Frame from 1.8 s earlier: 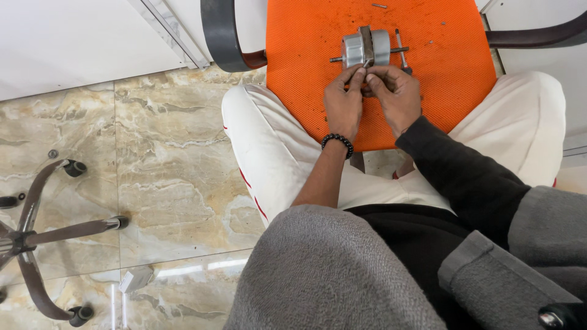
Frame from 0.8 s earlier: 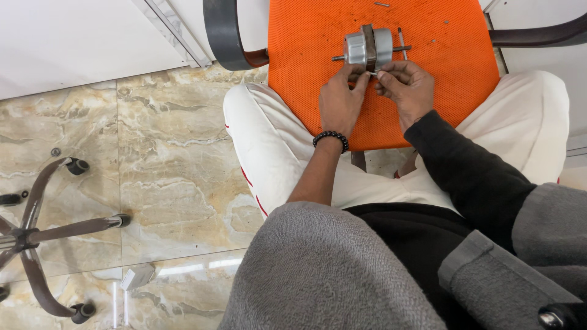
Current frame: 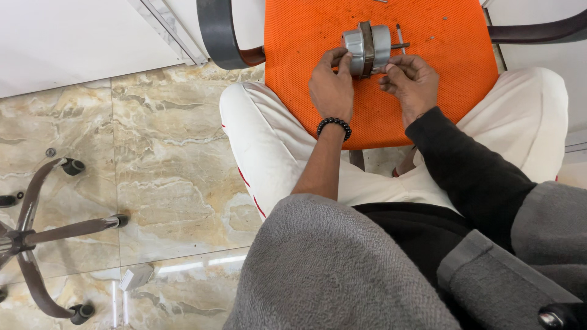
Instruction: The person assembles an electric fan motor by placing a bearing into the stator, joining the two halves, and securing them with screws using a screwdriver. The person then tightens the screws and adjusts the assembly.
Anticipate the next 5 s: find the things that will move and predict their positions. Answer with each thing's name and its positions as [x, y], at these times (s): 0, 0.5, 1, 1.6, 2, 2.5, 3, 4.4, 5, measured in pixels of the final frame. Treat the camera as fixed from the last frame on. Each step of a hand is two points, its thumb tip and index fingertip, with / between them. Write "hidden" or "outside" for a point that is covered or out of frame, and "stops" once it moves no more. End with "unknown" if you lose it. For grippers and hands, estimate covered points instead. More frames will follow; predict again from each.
small silver screw: [382, 69] [377, 62] [386, 58] [379, 55] [384, 53] [381, 50] [382, 52] hidden hidden
left hand: [347, 57]/[344, 54] [376, 66]/[372, 66] [361, 67]/[358, 61] [368, 70]/[362, 55] [368, 74]/[363, 57] [369, 76]/[364, 55] [371, 80]/[364, 55] [352, 28]/[336, 10] [358, 30]/[334, 17]
right hand: [389, 67]/[390, 63] [385, 61]/[378, 58] [391, 58]/[389, 55] [385, 53]/[388, 49] [394, 52]/[402, 41] [387, 46]/[390, 48] [389, 50]/[390, 50] [374, 73]/[390, 58] [368, 76]/[402, 41]

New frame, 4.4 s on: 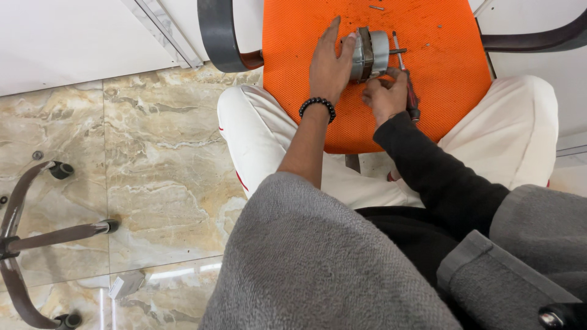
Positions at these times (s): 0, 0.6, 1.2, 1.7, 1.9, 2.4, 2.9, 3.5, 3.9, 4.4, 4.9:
silver fan motor: [366, 53] [370, 50] [369, 44] [358, 52] [355, 49] [357, 52] stops
small silver screw: [377, 8] [377, 8] [377, 8] [377, 8] [377, 8] [377, 8] [377, 8] [377, 8] [377, 8] [377, 8] outside
left hand: [351, 37]/[336, 20] [356, 39]/[333, 26] [380, 42]/[350, 26] [362, 51]/[331, 58] [355, 46]/[325, 53] [355, 48]/[329, 57] [360, 52]/[334, 64] [369, 36]/[351, 31] stops
right hand: [371, 81]/[387, 67] [366, 84]/[398, 50] [361, 76]/[373, 67] [377, 69]/[379, 48] [373, 67]/[380, 48] [364, 71]/[366, 51] [374, 66]/[378, 37] [379, 62]/[376, 41] [401, 38]/[390, 38] outside [403, 4]/outside

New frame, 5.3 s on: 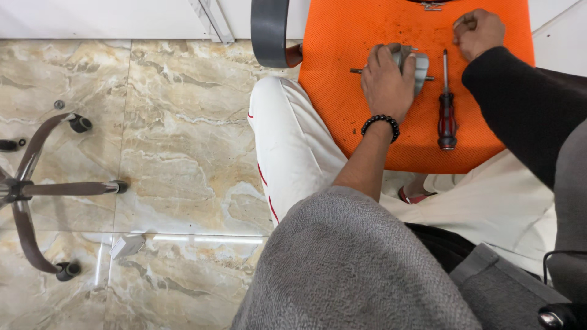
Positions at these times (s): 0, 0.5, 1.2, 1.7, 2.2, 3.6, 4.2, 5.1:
small silver screw: [438, 34] [464, 66] [432, 62] [432, 65] [431, 62] [432, 62] [428, 59] [433, 58]
right hand: [457, 26]/[459, 23] [446, 58]/[446, 53] [423, 51]/[422, 50] [426, 55]/[425, 56] [421, 55]/[422, 47] [427, 54]/[427, 50] [422, 50]/[422, 48] [423, 52]/[428, 40]

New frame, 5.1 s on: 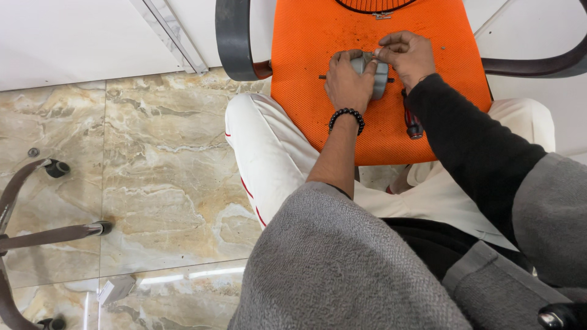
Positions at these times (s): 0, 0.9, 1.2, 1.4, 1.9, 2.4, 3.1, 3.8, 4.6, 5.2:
right hand: [379, 54]/[382, 44] [381, 58]/[380, 51] [382, 58]/[382, 53] [384, 55]/[384, 52] [382, 57]/[380, 54] [381, 56]/[383, 55] [381, 53]/[384, 59] [384, 55]/[385, 58] [378, 49]/[375, 46] [362, 42]/[365, 36]

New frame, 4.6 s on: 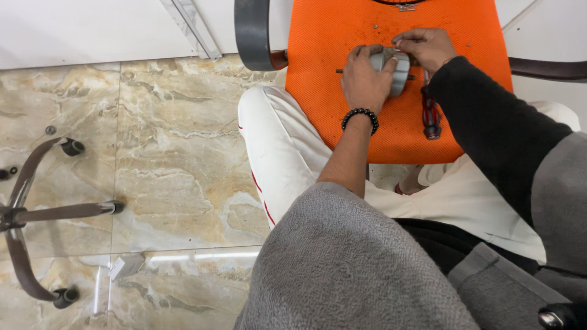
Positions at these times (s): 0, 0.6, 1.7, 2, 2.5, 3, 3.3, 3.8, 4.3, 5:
left hand: [394, 60]/[378, 49] [398, 61]/[380, 50] [396, 60]/[379, 51] [395, 59]/[380, 51] [395, 58]/[378, 51] [395, 59]/[379, 51] [395, 59]/[379, 51] [394, 59]/[378, 49] [394, 60]/[378, 51] [406, 104]/[354, 83]
right hand: [399, 42]/[396, 39] [382, 34]/[385, 28] [401, 48]/[404, 52] [405, 51]/[402, 49] [403, 50]/[402, 50] [403, 51]/[402, 48] [404, 50]/[399, 49] [405, 47]/[402, 49] [398, 51]/[401, 44] [409, 55]/[403, 55]

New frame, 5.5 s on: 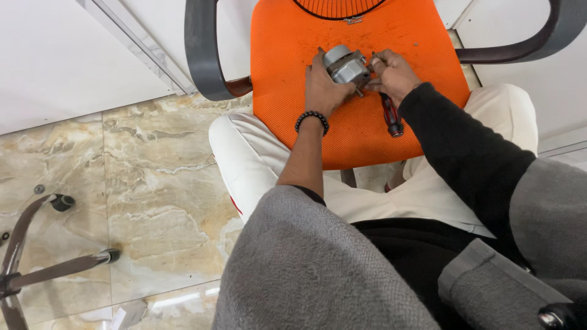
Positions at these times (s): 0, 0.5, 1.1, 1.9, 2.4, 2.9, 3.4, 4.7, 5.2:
small silver screw: [378, 57] [383, 66] [380, 65] [354, 79] [354, 80] [359, 83] [358, 81] [359, 73] [358, 75]
left hand: [354, 88]/[319, 50] [330, 87]/[319, 53] [341, 90]/[325, 61] [354, 84]/[347, 78] [340, 86]/[334, 88] [336, 84]/[330, 86] [338, 81]/[331, 78] [357, 77]/[340, 66] [356, 78]/[339, 68]
right hand: [374, 59]/[367, 60] [388, 65]/[383, 65] [381, 60]/[374, 62] [356, 76]/[354, 76] [360, 79]/[354, 78] [365, 83]/[360, 80] [363, 82]/[357, 79] [363, 78]/[364, 70] [362, 78]/[363, 70]

